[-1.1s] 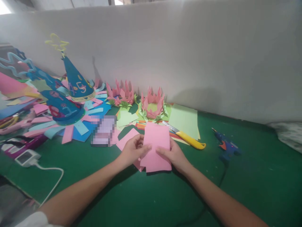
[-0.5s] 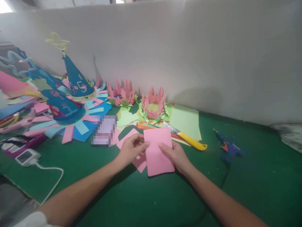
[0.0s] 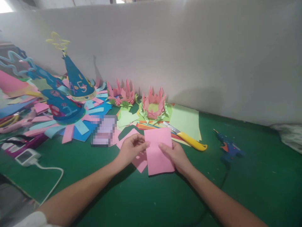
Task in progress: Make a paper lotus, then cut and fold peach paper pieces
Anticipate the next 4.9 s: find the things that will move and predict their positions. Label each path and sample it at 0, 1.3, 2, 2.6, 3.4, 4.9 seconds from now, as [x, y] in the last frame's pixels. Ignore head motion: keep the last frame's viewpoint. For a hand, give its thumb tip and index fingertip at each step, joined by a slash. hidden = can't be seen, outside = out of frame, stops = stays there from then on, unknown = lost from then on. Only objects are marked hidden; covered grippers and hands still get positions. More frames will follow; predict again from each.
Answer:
folded pink paper: [159, 152] [150, 148] [147, 147] [145, 148] stops
left hand: [150, 144]/[144, 142] [140, 139]/[144, 140] [137, 141]/[139, 145] [138, 148]/[138, 144] [137, 149]/[136, 142] [147, 160]/[147, 145]
right hand: [159, 144]/[157, 142] [159, 143]/[160, 143] [156, 147]/[151, 146] [149, 158]/[144, 157] [149, 158]/[143, 156] [158, 168]/[161, 162]

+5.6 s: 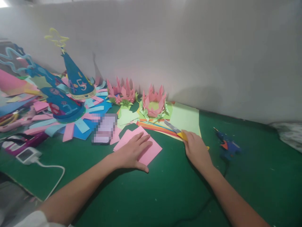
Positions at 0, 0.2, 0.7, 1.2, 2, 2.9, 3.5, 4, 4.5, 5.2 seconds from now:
folded pink paper: [144, 146] [144, 146] [144, 145] [143, 147] [144, 147] [143, 147] [142, 152] stops
yellow-handled knife: [186, 137] [183, 137] [176, 156] [176, 154] [179, 158] [176, 154] [172, 157] [173, 156] [166, 150] [160, 144]
left hand: [148, 174]/[153, 144] [147, 170]/[152, 142] [147, 150]/[150, 142] [147, 149]/[151, 141] [151, 154]/[154, 141] [152, 155]/[153, 138] [151, 153]/[151, 140] [150, 153]/[148, 138] [150, 153]/[144, 135] [150, 153]/[148, 136]
right hand: [185, 139]/[181, 131] [184, 141]/[178, 132] [184, 159]/[175, 155] [180, 157]/[171, 151] [178, 159]/[173, 151] [175, 155]/[169, 147] [171, 156]/[165, 149] [171, 155]/[166, 148] [164, 150]/[161, 143] [158, 144]/[155, 137]

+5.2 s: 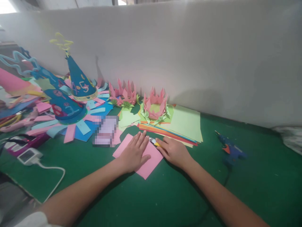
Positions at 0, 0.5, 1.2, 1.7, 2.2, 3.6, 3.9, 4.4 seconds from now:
yellow-handled knife: [161, 147] [166, 142] [178, 147] stops
light green paper sheet: [186, 124] [186, 124] [186, 120] [185, 116] [181, 120] [188, 105] [188, 106] [183, 114]
left hand: [151, 156]/[149, 138] [150, 156]/[152, 142] [138, 149]/[145, 144] [143, 146]/[150, 143] [144, 146]/[150, 143] [147, 128]/[149, 129] [146, 127]/[152, 124] [151, 120]/[156, 119]
right hand: [158, 147]/[156, 140] [167, 145]/[164, 138] [181, 134]/[180, 134] [189, 125]/[186, 121] [188, 137]/[184, 124] [206, 115]/[204, 112] [205, 115]/[204, 112] [195, 125]/[186, 122]

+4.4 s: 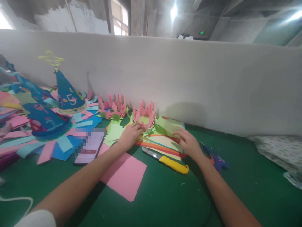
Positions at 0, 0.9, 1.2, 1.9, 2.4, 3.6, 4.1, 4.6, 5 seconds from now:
light green paper sheet: [169, 126] [172, 130] stops
left hand: [140, 133]/[145, 132] [139, 128]/[141, 130] [139, 132]/[141, 133] [164, 150]/[167, 146] [168, 146]/[167, 148] [170, 144]/[167, 142] [170, 144]/[168, 143] [167, 146]/[167, 144] [177, 144]/[173, 136]
right hand: [181, 138]/[173, 134] [173, 150]/[175, 151] [178, 154]/[180, 156] [180, 153]/[180, 155] [182, 146]/[181, 148] [175, 148]/[177, 140] [178, 144]/[175, 142] [181, 142]/[180, 145] [187, 138]/[179, 142]

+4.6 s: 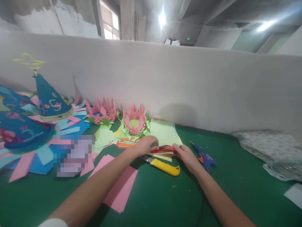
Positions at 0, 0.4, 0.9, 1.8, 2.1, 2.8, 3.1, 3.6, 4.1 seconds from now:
light green paper sheet: [164, 132] [162, 131] [165, 127] [166, 125] [162, 114] [167, 121] [164, 113] [161, 112] [168, 124]
blue paper sheet: hidden hidden [163, 137] [165, 130] [160, 122] [162, 125] [155, 118] [151, 118] [162, 128]
pale yellow paper sheet: hidden hidden hidden [166, 139] [166, 139] [167, 130] [163, 124] [161, 123] [167, 131]
left hand: [158, 148]/[158, 146] [167, 146]/[164, 138] [157, 135]/[159, 133] [158, 133]/[159, 134] [151, 125]/[156, 124] [157, 133]/[160, 130] [152, 126]/[157, 128] [151, 132]/[155, 126] [160, 147]/[164, 136]
right hand: [171, 144]/[170, 146] [176, 139]/[169, 143] [172, 142]/[167, 144] [171, 143]/[169, 148] [173, 146]/[169, 140] [172, 142]/[170, 134] [170, 150]/[167, 142] [172, 150]/[167, 144] [173, 144]/[172, 145]

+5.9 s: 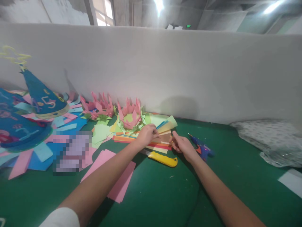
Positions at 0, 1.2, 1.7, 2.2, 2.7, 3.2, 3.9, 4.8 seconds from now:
peach paper sheets: [163, 136] hidden [213, 125] [162, 128] [124, 185] [107, 203] [107, 200] [109, 208]
light green paper sheet: [163, 120] [157, 123] [155, 133] stops
left hand: [161, 135]/[157, 136] [159, 137]/[161, 136] [162, 135]/[163, 138] [128, 127]/[129, 121] [106, 146]/[118, 150] [109, 163]/[116, 153] [105, 162]/[112, 163] [107, 192]/[104, 183]

